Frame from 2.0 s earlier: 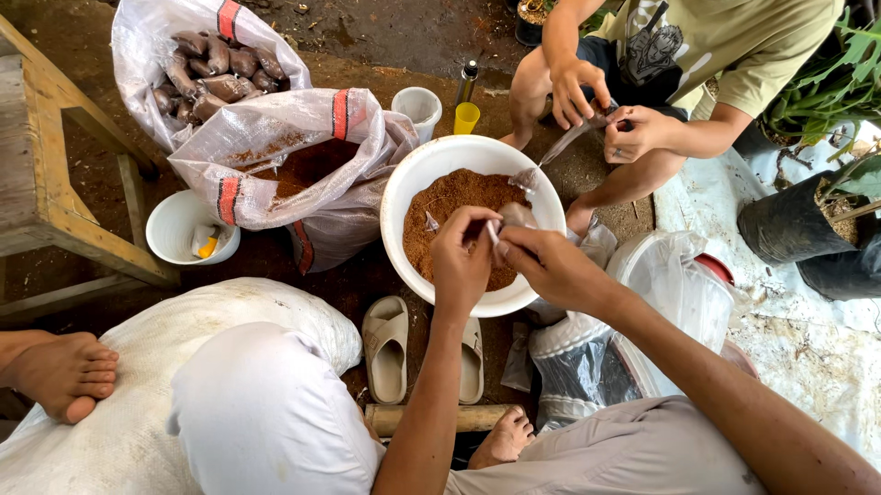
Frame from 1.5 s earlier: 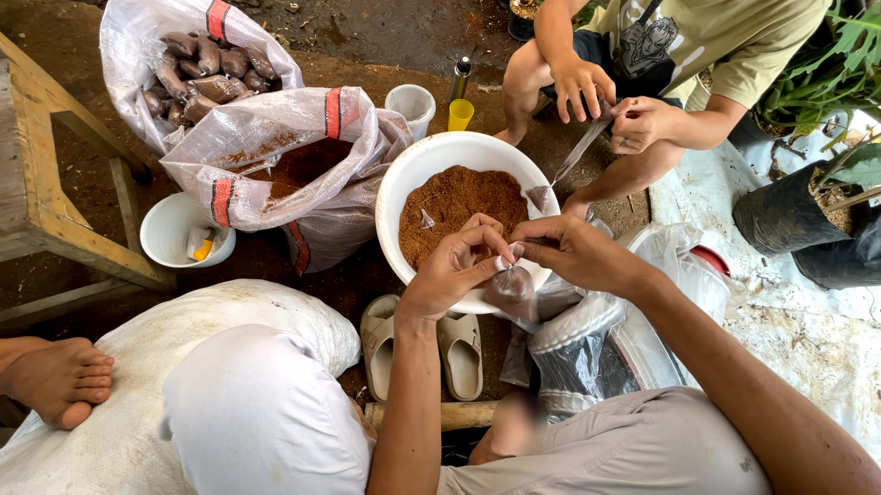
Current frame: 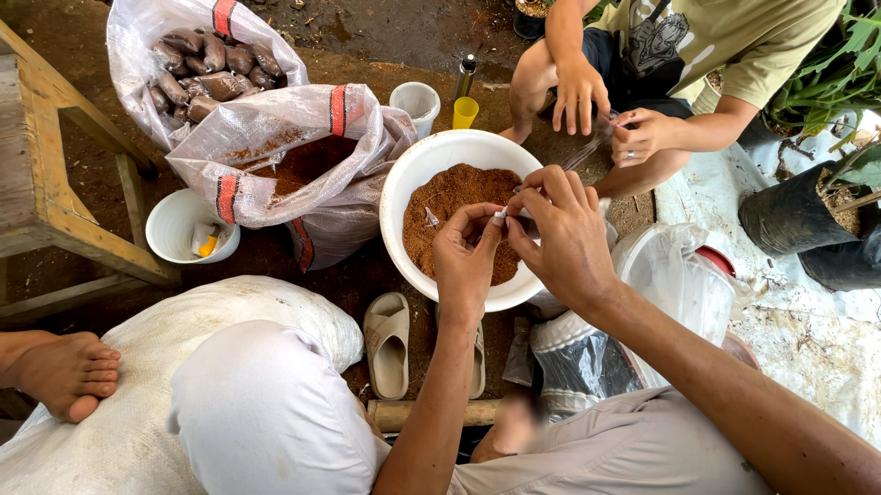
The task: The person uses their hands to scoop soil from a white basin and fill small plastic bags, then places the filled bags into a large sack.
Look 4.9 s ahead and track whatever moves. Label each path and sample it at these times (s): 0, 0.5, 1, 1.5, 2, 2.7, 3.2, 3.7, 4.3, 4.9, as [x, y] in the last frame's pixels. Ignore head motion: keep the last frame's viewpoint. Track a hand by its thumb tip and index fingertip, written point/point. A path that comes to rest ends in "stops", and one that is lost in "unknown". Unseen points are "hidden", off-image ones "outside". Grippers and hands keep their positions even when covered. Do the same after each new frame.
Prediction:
small clear plastic bag with soil: [504, 224] [502, 224] [509, 222] [509, 236] [514, 245] [512, 251] [517, 255] [520, 251] [523, 257] [523, 258]
left hand: [501, 217]/[505, 210] [501, 216]/[504, 209] [507, 217]/[510, 209] [502, 224]/[512, 218] [503, 223]/[512, 227] [519, 219]/[518, 213] [527, 229]/[524, 222] [514, 222]/[515, 221] [520, 224]/[521, 218] [520, 226]/[520, 226]
right hand: [511, 226]/[518, 213] [511, 225]/[516, 213] [515, 223]/[524, 211] [517, 228]/[513, 213] [518, 240]/[511, 222] [517, 227]/[527, 214] [528, 232]/[538, 219] [523, 229]/[525, 217] [521, 229]/[528, 220] [520, 241]/[530, 227]

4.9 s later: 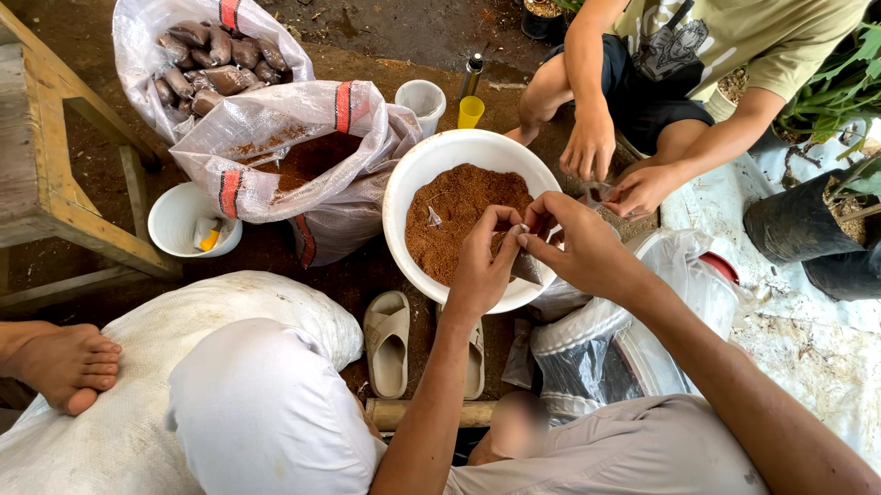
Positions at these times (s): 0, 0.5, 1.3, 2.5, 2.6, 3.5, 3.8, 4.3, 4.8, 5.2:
small clear plastic bag with soil: [524, 258] [521, 253] [516, 236] [527, 248] [527, 249] [521, 240] [524, 238] [527, 250] [533, 244] [545, 251]
left hand: [522, 226]/[522, 225] [516, 221]/[517, 217] [509, 217]/[511, 219] [533, 232]/[530, 225] [531, 229]/[526, 230] [532, 231]/[522, 223] [511, 219]/[507, 216] [540, 237]/[532, 225] [539, 229]/[536, 220] [544, 233]/[541, 226]
right hand: [522, 241]/[532, 227] [515, 235]/[525, 221] [516, 232]/[519, 228] [530, 222]/[532, 232] [527, 216]/[531, 226] [528, 230]/[527, 204] [524, 215]/[517, 199] [532, 214]/[525, 204] [539, 203]/[530, 202] [550, 196]/[542, 191]

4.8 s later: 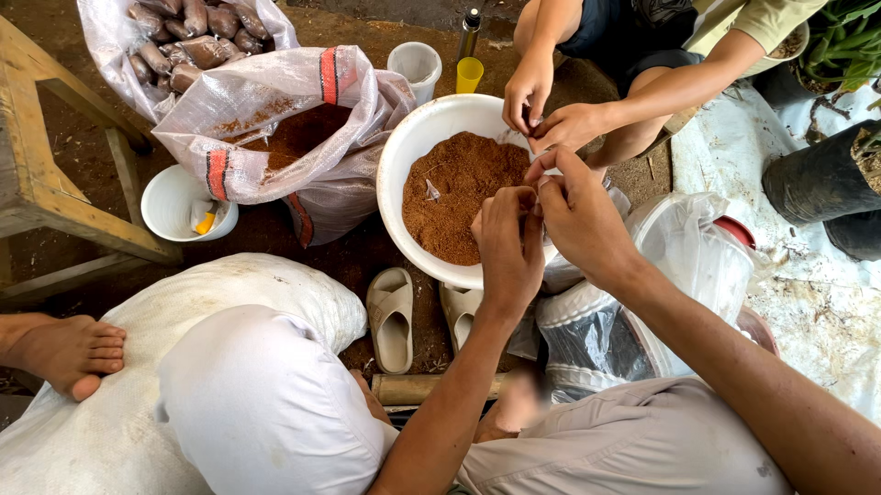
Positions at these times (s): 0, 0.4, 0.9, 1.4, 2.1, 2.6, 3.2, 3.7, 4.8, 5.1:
small clear plastic bag with soil: [534, 223] [547, 230] [529, 219] [524, 221] [527, 234] [519, 215] [512, 211] [507, 199] [506, 191] [525, 216]
left hand: [540, 207]/[537, 197] [546, 211]/[542, 203] [517, 202]/[514, 198] [511, 204]/[505, 199] [522, 219]/[523, 215] [510, 200]/[510, 197] [507, 197]/[506, 194] [504, 196]/[498, 194] [493, 197]/[493, 197] [519, 206]/[539, 204]
right hand: [540, 179]/[530, 177] [552, 170]/[543, 166] [527, 209]/[537, 195] [518, 213]/[517, 200] [531, 213]/[525, 198] [520, 202]/[524, 186] [510, 210]/[508, 200] [506, 210]/[525, 202] [519, 200]/[520, 202] [536, 172]/[535, 202]

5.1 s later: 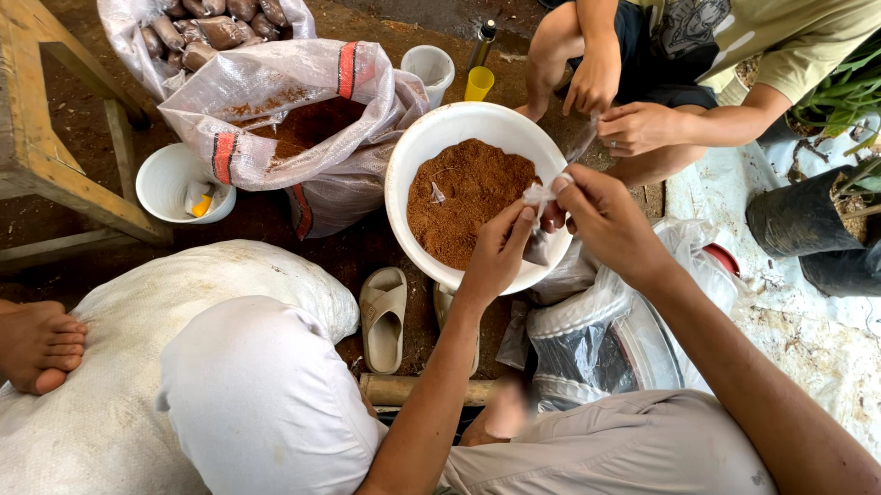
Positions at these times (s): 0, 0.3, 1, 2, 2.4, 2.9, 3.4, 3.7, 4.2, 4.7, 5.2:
small clear plastic bag with soil: [540, 224] [546, 230] [543, 226] [570, 231] [585, 218] [562, 206] [532, 225] [545, 213] [548, 214] [540, 217] [534, 219]
left hand: [532, 214]/[552, 213] [543, 224]/[559, 230] [542, 215]/[554, 226] [559, 214]/[577, 225] [577, 221]/[580, 230] [566, 215]/[563, 195] [559, 214]/[548, 214] [543, 201]/[540, 215] [548, 213]/[541, 225] [535, 205]/[531, 219] [528, 215]/[521, 232]
right hand: [556, 181]/[552, 211] [592, 155]/[580, 185] [600, 153]/[594, 183] [662, 132]/[631, 158] [663, 128]/[629, 140] [581, 177]/[557, 191] [547, 199]/[553, 221] [561, 187]/[566, 213] [554, 193]/[559, 217] [547, 206]/[555, 207] [547, 215]/[552, 218]

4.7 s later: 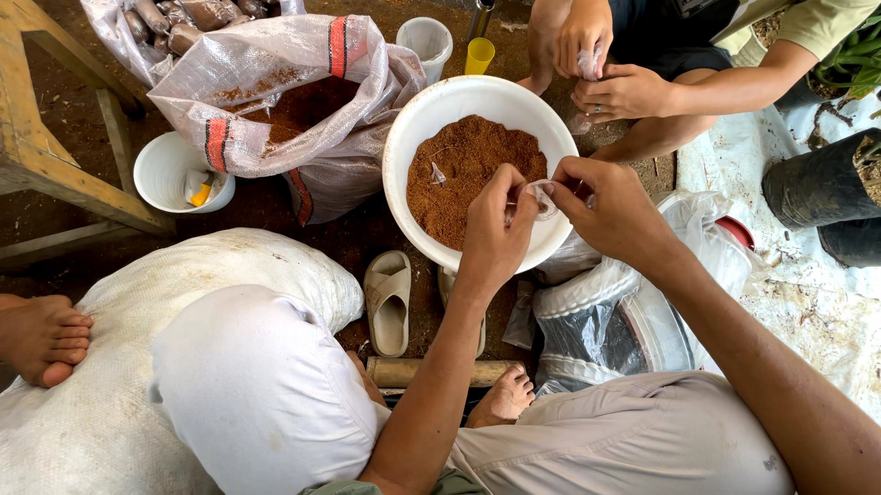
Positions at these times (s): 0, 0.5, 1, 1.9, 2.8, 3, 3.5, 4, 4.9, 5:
small clear plastic bag with soil: [540, 198] [534, 200] [535, 189] [542, 199] [532, 204] [535, 208] [526, 216] [533, 211] [509, 219] [529, 215]
left hand: [535, 186]/[530, 201] [528, 196]/[520, 215] [524, 201]/[512, 193] [529, 209]/[520, 201] [537, 201]/[524, 203] [531, 211]/[522, 205] [524, 207]/[519, 203] [531, 211]/[521, 199] [543, 217]/[541, 199] [533, 212]/[532, 198]
right hand: [546, 187]/[555, 188] [548, 196]/[553, 200] [560, 166]/[565, 174] [565, 201]/[555, 194] [549, 207]/[544, 194] [558, 208]/[553, 186] [544, 215]/[545, 196] [540, 219]/[540, 194] [549, 214]/[550, 197] [553, 215]/[548, 194]

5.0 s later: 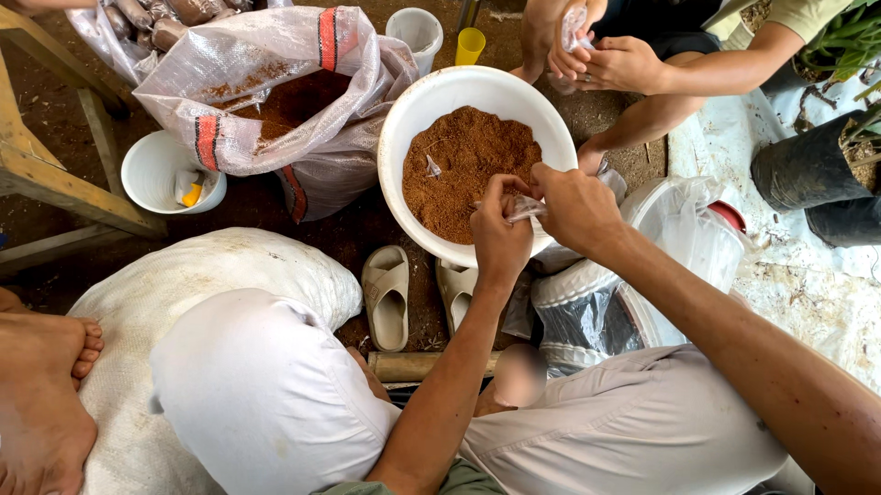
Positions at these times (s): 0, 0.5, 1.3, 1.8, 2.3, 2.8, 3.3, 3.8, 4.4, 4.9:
small clear plastic bag with soil: [522, 209] [525, 203] [510, 203] [483, 203] [421, 175] [414, 179] [444, 182] [440, 190] [443, 187] [457, 194]
left hand: [526, 206]/[525, 192] [533, 209]/[525, 187] [518, 207]/[517, 181] [476, 203]/[473, 164] [415, 160]/[411, 161] [406, 172]/[403, 165] [447, 178]/[443, 177] [453, 193]/[447, 188] [448, 192]/[451, 184] [451, 197]/[445, 193]
right hand: [545, 208]/[541, 188] [554, 203]/[549, 178] [525, 197]/[525, 184] [501, 191]/[502, 173] [465, 195]/[464, 200] [416, 232]/[423, 231] [468, 195]/[463, 201] [470, 194]/[461, 194] [468, 199]/[480, 182] [460, 202]/[468, 202]

